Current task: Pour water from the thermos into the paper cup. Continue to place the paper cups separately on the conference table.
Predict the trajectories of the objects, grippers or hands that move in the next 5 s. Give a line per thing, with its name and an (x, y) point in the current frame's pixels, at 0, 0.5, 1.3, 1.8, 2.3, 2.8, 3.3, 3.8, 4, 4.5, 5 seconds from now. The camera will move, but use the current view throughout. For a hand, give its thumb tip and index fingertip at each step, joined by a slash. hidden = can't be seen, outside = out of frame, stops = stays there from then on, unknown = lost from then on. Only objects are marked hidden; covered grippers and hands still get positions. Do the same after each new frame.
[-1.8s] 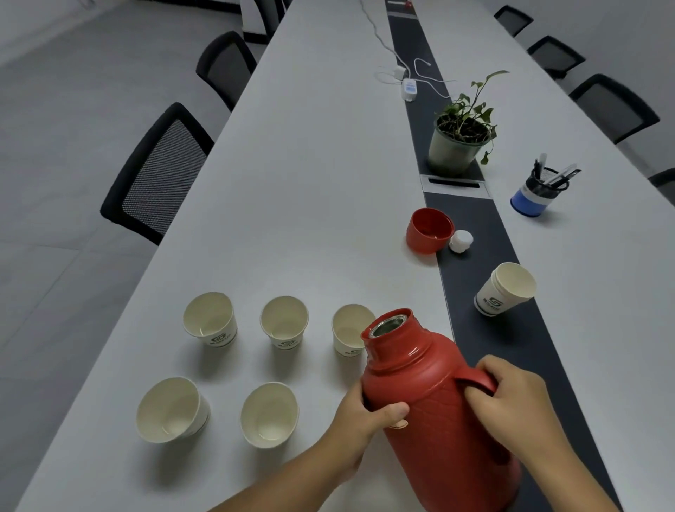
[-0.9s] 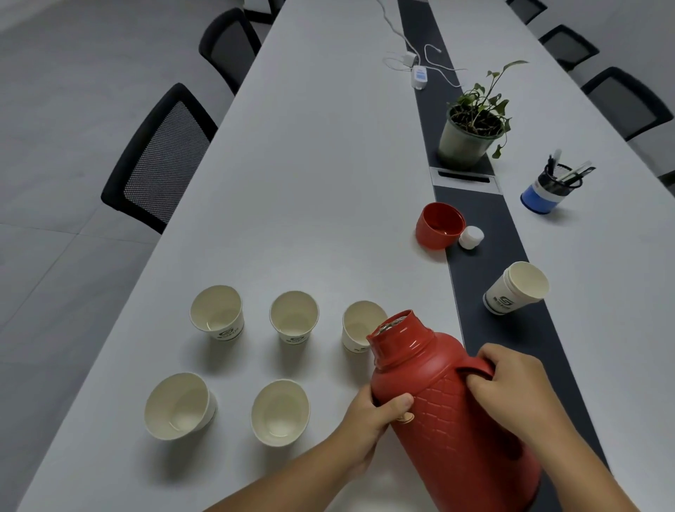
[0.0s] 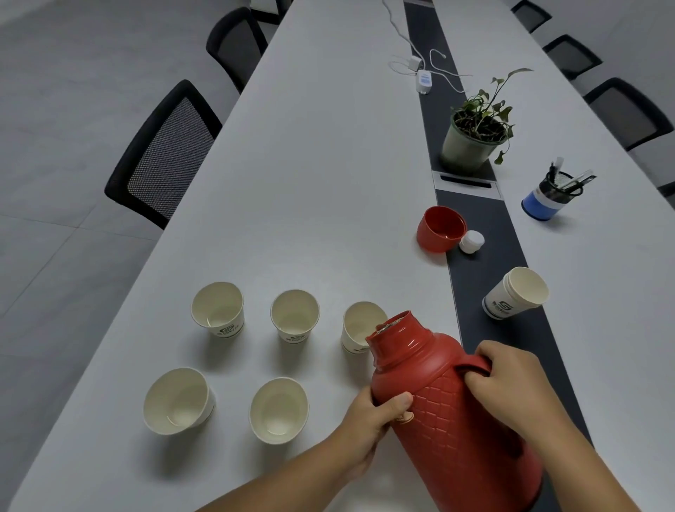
red thermos: (452, 417) (451, 418) (453, 419) (449, 414) (461, 386) (455, 276) (374, 210) (357, 204) (363, 207) stops
left hand: (414, 403)/(413, 388) (413, 406)/(416, 389) (414, 410)/(413, 392) (422, 413)/(410, 389) (457, 421)/(433, 339) (466, 290)/(449, 232) (380, 226)/(370, 183) (366, 217)/(349, 188) (383, 251)/(374, 224) (525, 307)/(533, 277) (543, 312)/(540, 280)
right hand: (469, 366)/(478, 381) (468, 367)/(477, 380) (466, 363)/(477, 378) (470, 367)/(480, 382) (508, 406)/(525, 414) (492, 306)/(498, 309) (409, 229)/(411, 229) (394, 221)/(398, 219) (443, 243)/(448, 237) (536, 305)/(533, 287) (543, 303)/(538, 304)

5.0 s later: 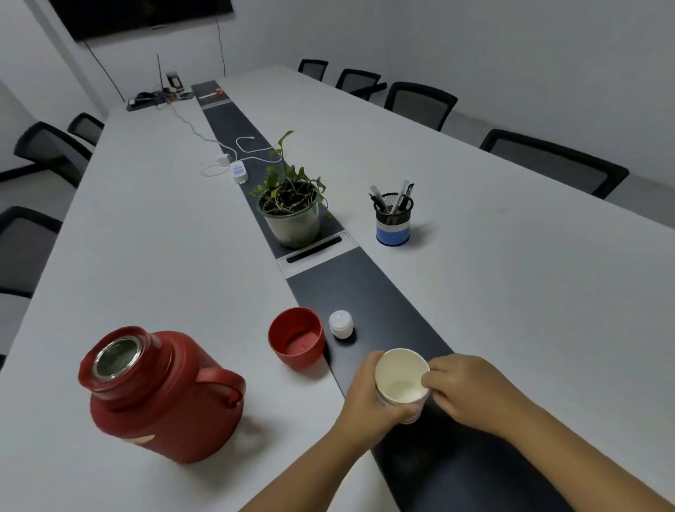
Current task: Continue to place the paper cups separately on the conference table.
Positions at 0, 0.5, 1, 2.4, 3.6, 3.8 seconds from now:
white paper cup: (402, 380) (377, 379) (385, 351) outside outside hidden
white paper cup: (402, 412) (385, 405) (369, 398) (369, 425) stops
left hand: (425, 409)/(403, 361) (393, 413)/(376, 357) (397, 408)/(377, 350) outside outside outside
right hand: (426, 383)/(426, 378) (416, 408)/(412, 395) (414, 377)/(411, 370) outside outside (220, 456)/(236, 402)

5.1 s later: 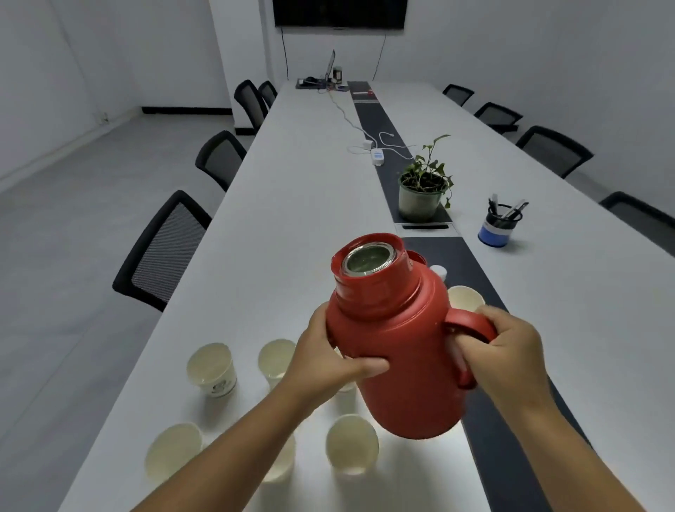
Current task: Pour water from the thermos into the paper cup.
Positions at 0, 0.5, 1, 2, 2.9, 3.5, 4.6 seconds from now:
red thermos: (398, 340) outside outside outside outside outside outside
left hand: (384, 375)/(359, 307) outside outside outside outside outside outside
right hand: (449, 326)/(460, 347) outside outside outside (475, 507)/outside (468, 500)/outside (470, 499)/outside

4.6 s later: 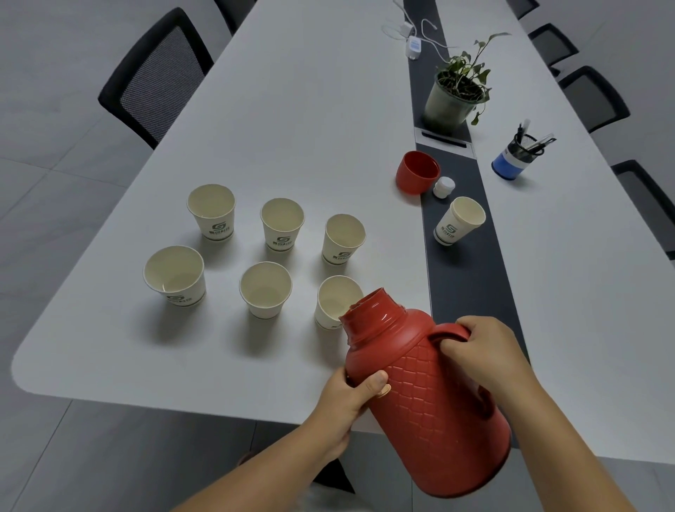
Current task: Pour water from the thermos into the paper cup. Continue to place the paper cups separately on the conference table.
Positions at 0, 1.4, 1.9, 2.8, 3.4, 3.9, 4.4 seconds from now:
red thermos: (424, 392) (423, 388) (430, 364) (418, 182) (368, 148) stops
white paper cup: (463, 217) (463, 217) (463, 217) (463, 217) (463, 217) (463, 217) (479, 216)
left hand: (395, 382)/(382, 367) (402, 385)/(381, 360) (422, 401)/(396, 323) (420, 185)/(406, 150) (379, 154)/(367, 119) (439, 218)/(437, 197) (494, 230)/(490, 201)
right hand: (441, 336)/(452, 352) (442, 334)/(451, 349) (473, 364)/(498, 390) (448, 193)/(462, 189) (397, 162)/(402, 163) (477, 227)/(482, 215) (488, 249)/(494, 237)

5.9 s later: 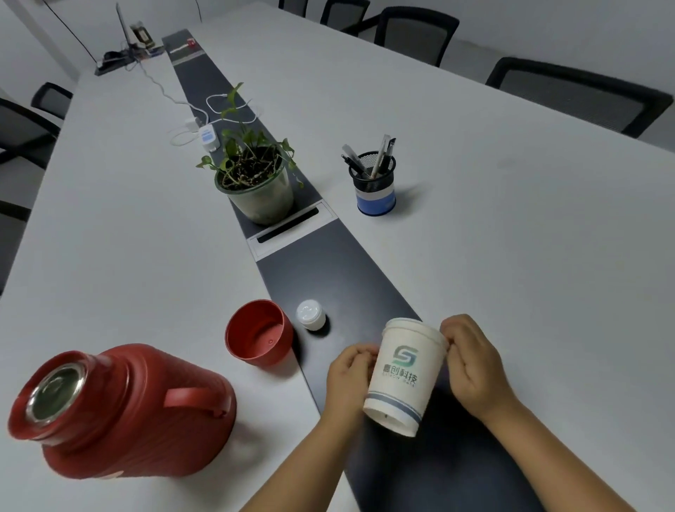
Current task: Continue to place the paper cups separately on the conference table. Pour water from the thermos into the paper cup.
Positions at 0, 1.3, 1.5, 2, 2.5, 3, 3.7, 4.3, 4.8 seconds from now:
red thermos: (132, 414) (132, 414) (132, 414) (132, 414) (132, 414) (128, 427) outside outside outside
white paper cup: (405, 375) (440, 364) (399, 392) outside outside stops
white paper cup: (370, 366) (381, 320) stops
left hand: (373, 356)/(389, 358) (403, 353)/(369, 314) (352, 390)/(318, 342) outside outside/(29, 485) (97, 496)/(47, 419) unknown
right hand: (455, 340)/(440, 348) (444, 390)/(464, 388) (405, 412)/(419, 411) outside outside (200, 411)/(185, 422) unknown

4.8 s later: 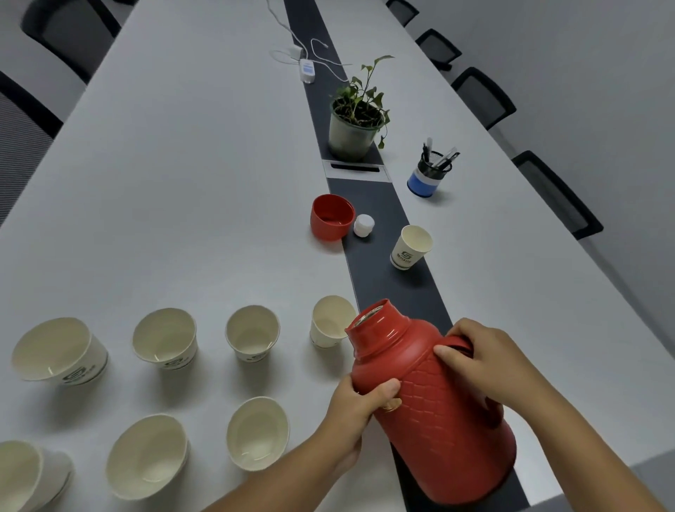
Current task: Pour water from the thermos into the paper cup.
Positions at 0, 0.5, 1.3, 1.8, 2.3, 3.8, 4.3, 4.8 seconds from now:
red thermos: (430, 401) (422, 389) (421, 387) (423, 389) (420, 391) (414, 378) (437, 272) (302, 202)
left hand: (403, 391)/(391, 373) (398, 375)/(388, 365) (387, 367)/(385, 361) (393, 368)/(387, 362) (386, 375)/(386, 365) (423, 403)/(385, 336) (454, 309)/(417, 234) (306, 217)/(287, 162)
right hand: (428, 342)/(440, 344) (410, 327)/(417, 326) (409, 324)/(416, 323) (410, 323)/(416, 322) (407, 325)/(415, 325) (454, 365)/(458, 357) (482, 280)/(499, 270) (337, 203)/(346, 202)

